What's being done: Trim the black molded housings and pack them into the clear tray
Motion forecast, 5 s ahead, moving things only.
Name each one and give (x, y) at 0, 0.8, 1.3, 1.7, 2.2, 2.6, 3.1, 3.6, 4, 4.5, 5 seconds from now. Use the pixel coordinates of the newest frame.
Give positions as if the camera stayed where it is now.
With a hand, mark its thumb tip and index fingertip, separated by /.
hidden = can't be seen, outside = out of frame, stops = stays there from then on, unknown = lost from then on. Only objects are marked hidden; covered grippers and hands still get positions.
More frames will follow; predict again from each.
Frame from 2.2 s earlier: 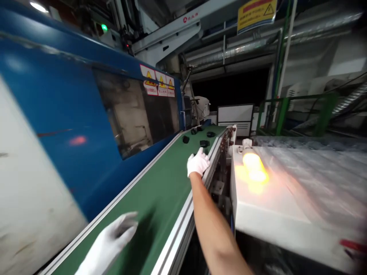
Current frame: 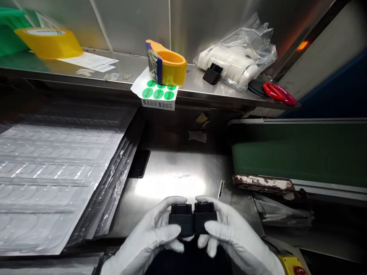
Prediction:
black molded housing: (181, 220) (172, 239) (174, 242) (160, 239) (164, 235) (163, 236) (164, 233) (162, 235) (160, 234) (165, 242) (177, 267)
black molded housing: hidden (179, 252) (182, 260) hidden (167, 227) (168, 234) hidden hidden hidden (184, 215) (181, 220)
slim trimming knife: (221, 189) (221, 189) (221, 189) (221, 189) (221, 189) (221, 189) (221, 189) (221, 189) (221, 189) (221, 189) (217, 197)
left hand: (187, 229)/(190, 201) (176, 230)/(179, 211) (189, 241)/(190, 228) (180, 227)/(172, 196) (179, 221)/(174, 200) (180, 233)/(178, 226) (182, 266)/(176, 220) (179, 240)/(182, 219) (175, 239)/(176, 218) (177, 265)/(166, 252) outside/(188, 267)
right hand: (205, 226)/(195, 202) (200, 241)/(194, 238) (194, 249)/(192, 222) (198, 237)/(196, 205) (199, 230)/(196, 202) (191, 240)/(188, 223) (192, 248)/(197, 213) (193, 237)/(185, 217) (190, 233)/(189, 210) (185, 206)/(188, 198) (214, 200)/(217, 206)

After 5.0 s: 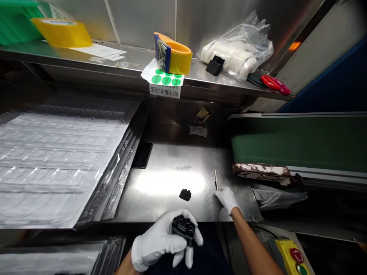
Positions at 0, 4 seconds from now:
black molded housing: (183, 228) (173, 208)
left hand: (191, 252)/(193, 232) (180, 218)/(180, 202)
right hand: (214, 189)/(217, 194) (209, 186)/(209, 193)

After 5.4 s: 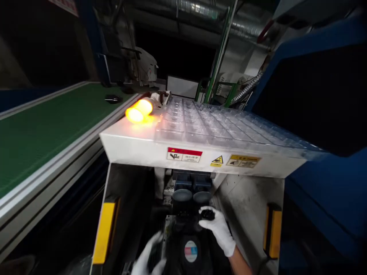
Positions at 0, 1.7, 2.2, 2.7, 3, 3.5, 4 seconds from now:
black molded housing: hidden hidden hidden outside (185, 218) hidden hidden
black molded housing: hidden hidden hidden (182, 274) (203, 212) hidden hidden

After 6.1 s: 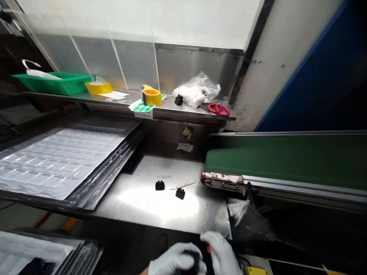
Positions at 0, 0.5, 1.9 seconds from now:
black molded housing: (189, 261) (119, 198) (123, 199)
slim trimming knife: (183, 186) (178, 183) (137, 207)
left hand: (193, 263)/(199, 262) (122, 212)/(130, 196) (121, 215)/(134, 197)
right hand: (208, 245)/(200, 239) (179, 180)/(181, 181) (144, 200)/(138, 187)

